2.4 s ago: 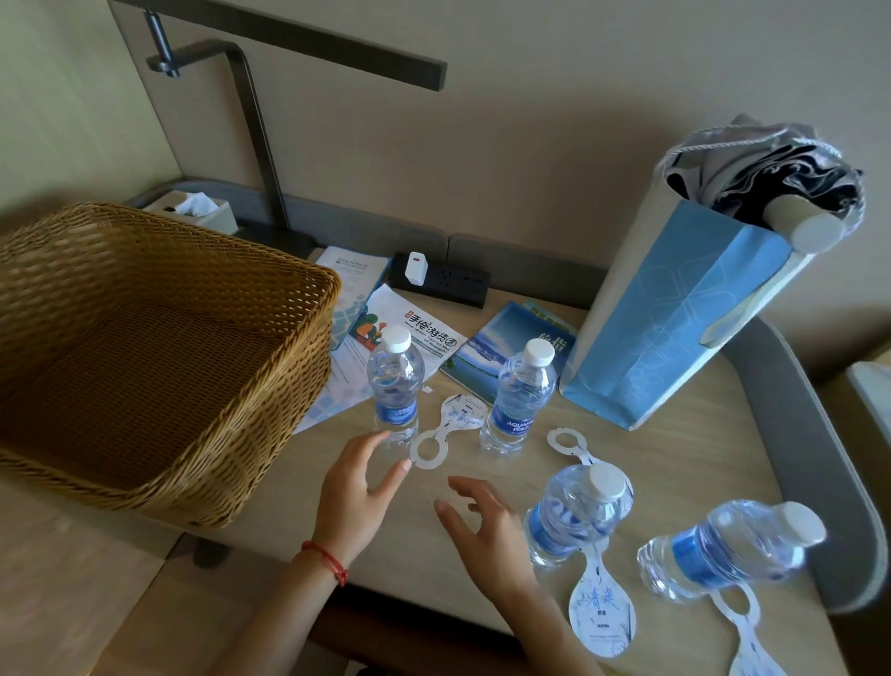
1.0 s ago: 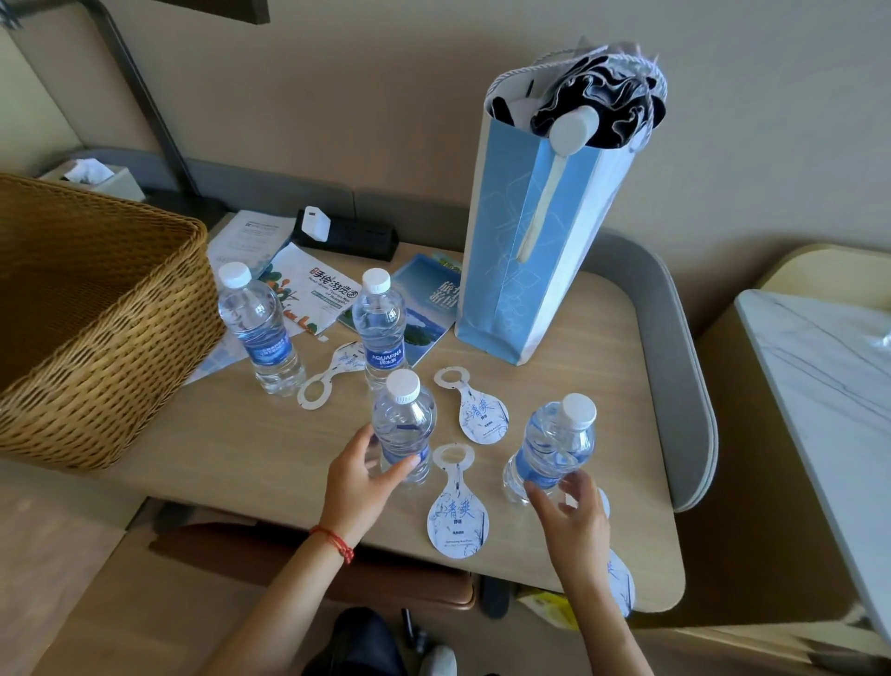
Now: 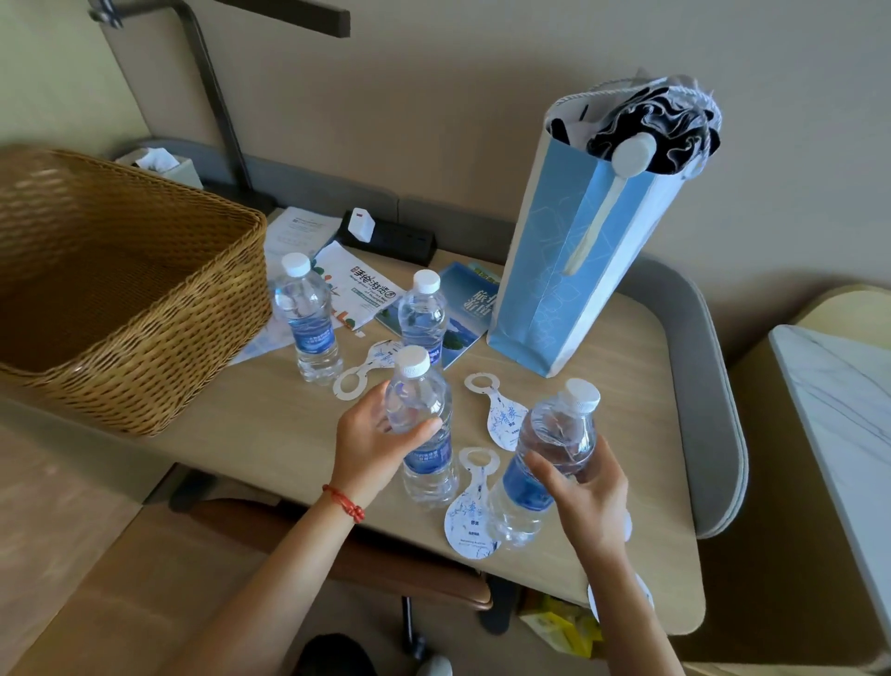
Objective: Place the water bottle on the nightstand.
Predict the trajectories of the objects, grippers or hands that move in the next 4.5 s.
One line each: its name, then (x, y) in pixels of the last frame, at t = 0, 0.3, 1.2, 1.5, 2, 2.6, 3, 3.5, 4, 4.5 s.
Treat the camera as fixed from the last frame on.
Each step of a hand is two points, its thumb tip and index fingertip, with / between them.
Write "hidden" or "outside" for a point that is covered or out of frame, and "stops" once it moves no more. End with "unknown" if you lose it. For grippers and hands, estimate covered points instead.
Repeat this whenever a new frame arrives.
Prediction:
clear water bottle with blue label: (422, 429) (289, 443) outside outside hidden hidden hidden hidden hidden hidden
clear water bottle with blue label: (543, 464) (403, 455) outside outside hidden hidden hidden hidden hidden hidden
left hand: (441, 421)/(425, 392) (306, 412)/(301, 386) outside outside unknown
right hand: (526, 460)/(549, 429) (408, 435)/(420, 400) outside outside outside unknown

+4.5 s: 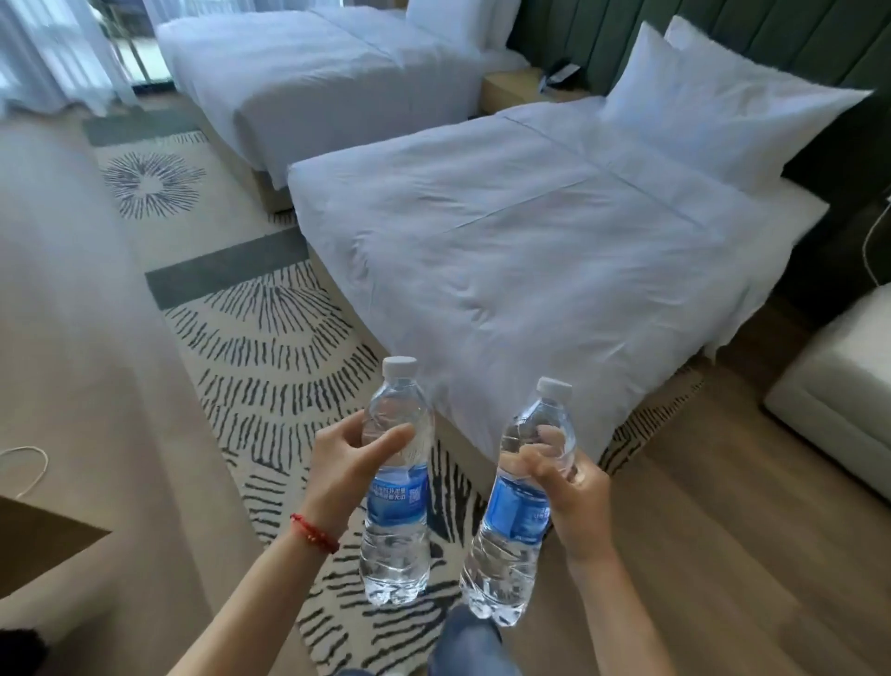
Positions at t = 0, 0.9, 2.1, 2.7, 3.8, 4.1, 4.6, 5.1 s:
clear water bottle with blue label: (397, 485) (280, 211) (156, 54) (151, 25) (254, 5) (296, 4) outside (411, 4)
clear water bottle with blue label: (519, 505) (352, 215) (208, 57) (189, 31) (274, 4) (312, 6) (360, 1) (425, 1)
left hand: (416, 434)/(409, 425) (275, 170)/(273, 195) (147, 28)/(156, 48) (153, 11)/(157, 18) outside/(266, 5) outside/(310, 4) outside outside/(421, 1)
right hand: (522, 460)/(526, 440) (344, 193)/(348, 191) (202, 40)/(209, 49) (189, 17)/(200, 28) outside/(291, 8) outside/(330, 8) outside/(375, 2) outside/(437, 2)

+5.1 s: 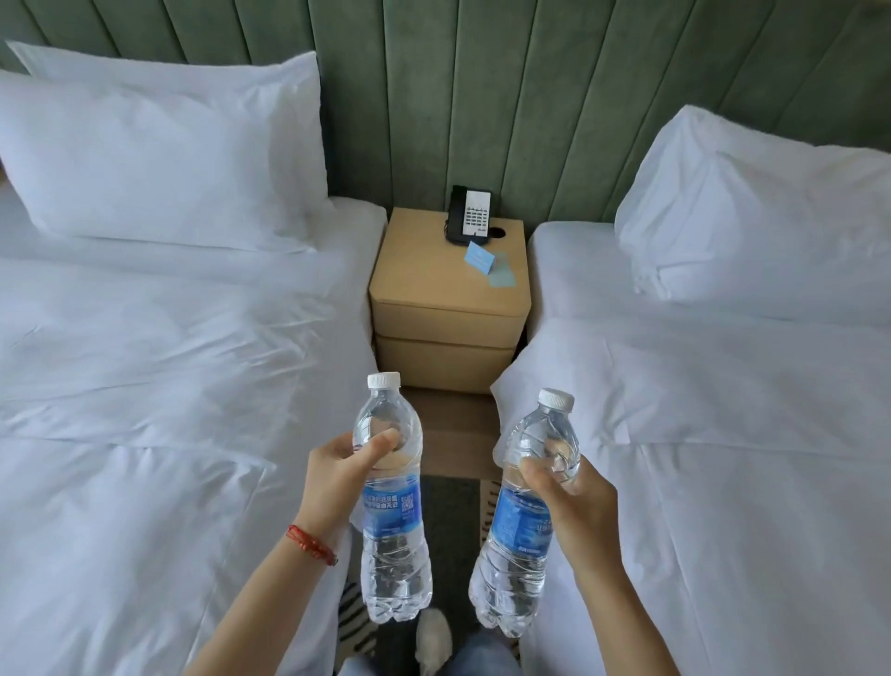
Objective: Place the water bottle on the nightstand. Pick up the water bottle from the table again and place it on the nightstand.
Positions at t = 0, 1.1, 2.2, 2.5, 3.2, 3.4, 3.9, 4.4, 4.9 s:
clear water bottle with blue label: (391, 500) (406, 215) (406, 210) (403, 222) (399, 235) stops
clear water bottle with blue label: (523, 516) (468, 194) (441, 193) (441, 206) (444, 214) stops
left hand: (392, 431)/(395, 442) (417, 171)/(410, 179) (415, 194)/(405, 183) (412, 207)/(401, 198) (408, 223)/(397, 210) (408, 222)/(397, 210) (402, 214)/(390, 213) (404, 197)/(391, 198) (398, 223)/(381, 220)
right hand: (524, 463)/(532, 458) (461, 181)/(469, 184) (431, 195)/(446, 187) (431, 211)/(447, 199) (434, 219)/(450, 208) (432, 225)/(447, 215) (434, 211)/(451, 208) (439, 195)/(442, 191) (417, 197)/(410, 192)

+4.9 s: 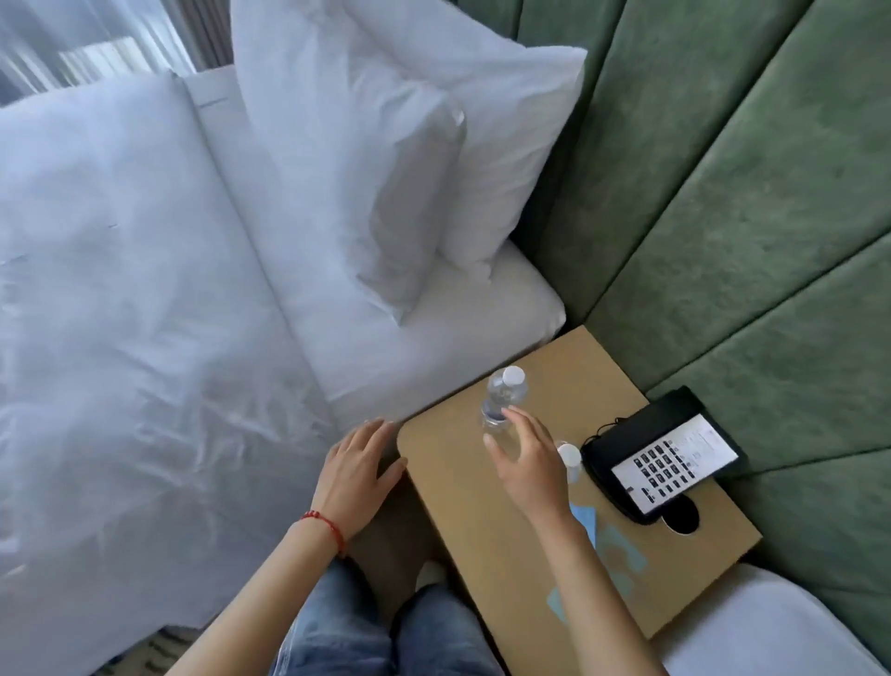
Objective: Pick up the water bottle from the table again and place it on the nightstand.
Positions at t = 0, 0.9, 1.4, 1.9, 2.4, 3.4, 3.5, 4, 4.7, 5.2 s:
left hand: (401, 457)/(393, 420) outside outside outside unknown
right hand: (487, 436)/(500, 407) outside/(6, 623) outside outside outside unknown

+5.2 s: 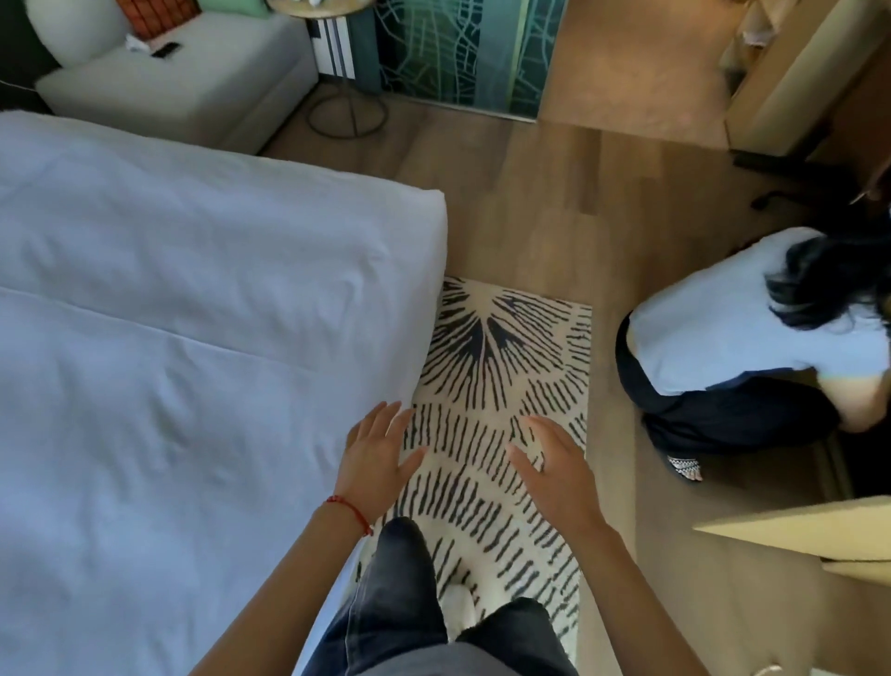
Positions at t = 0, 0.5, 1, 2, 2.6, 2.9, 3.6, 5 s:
left hand: (423, 441)/(409, 405) (444, 262)/(433, 247) (480, 166)/(471, 155) (575, 37)/(574, 29) (663, 19)/(665, 12) (718, 5)/(721, 1) outside outside
right hand: (509, 443)/(522, 412) (507, 259)/(517, 246) (541, 161)/(551, 157) (617, 40)/(626, 43) (697, 21)/(707, 24) (752, 12)/(765, 15) outside/(867, 6) outside

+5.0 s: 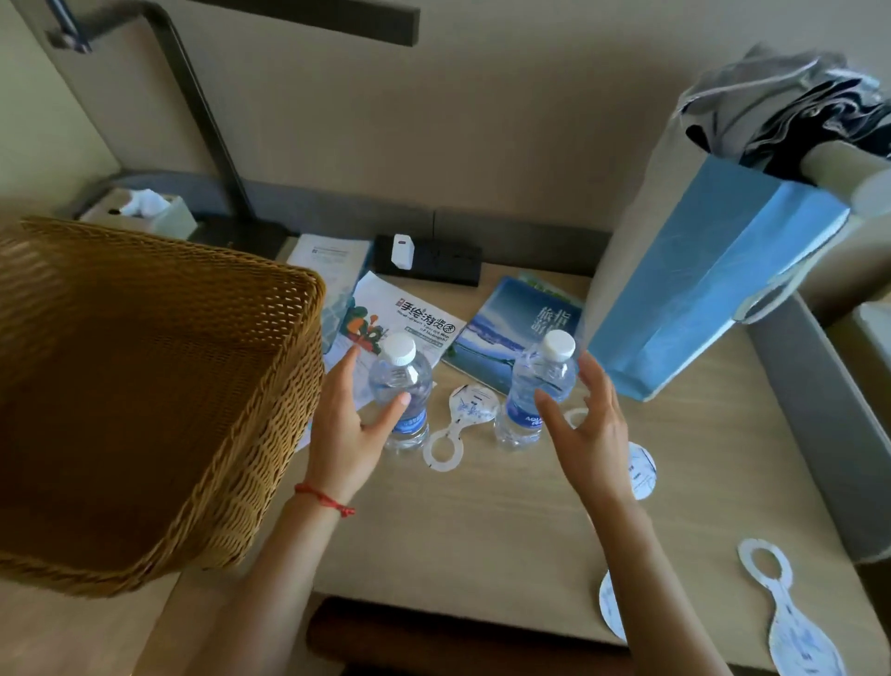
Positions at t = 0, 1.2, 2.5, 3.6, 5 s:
clear water bottle with blue label: (401, 393) (391, 420) hidden hidden hidden
clear water bottle with dark blue label: (535, 390) (535, 424) outside hidden hidden
left hand: (404, 396)/(362, 345) (416, 406)/(394, 375) unknown
right hand: (537, 394)/(575, 353) (529, 404)/(550, 381) unknown

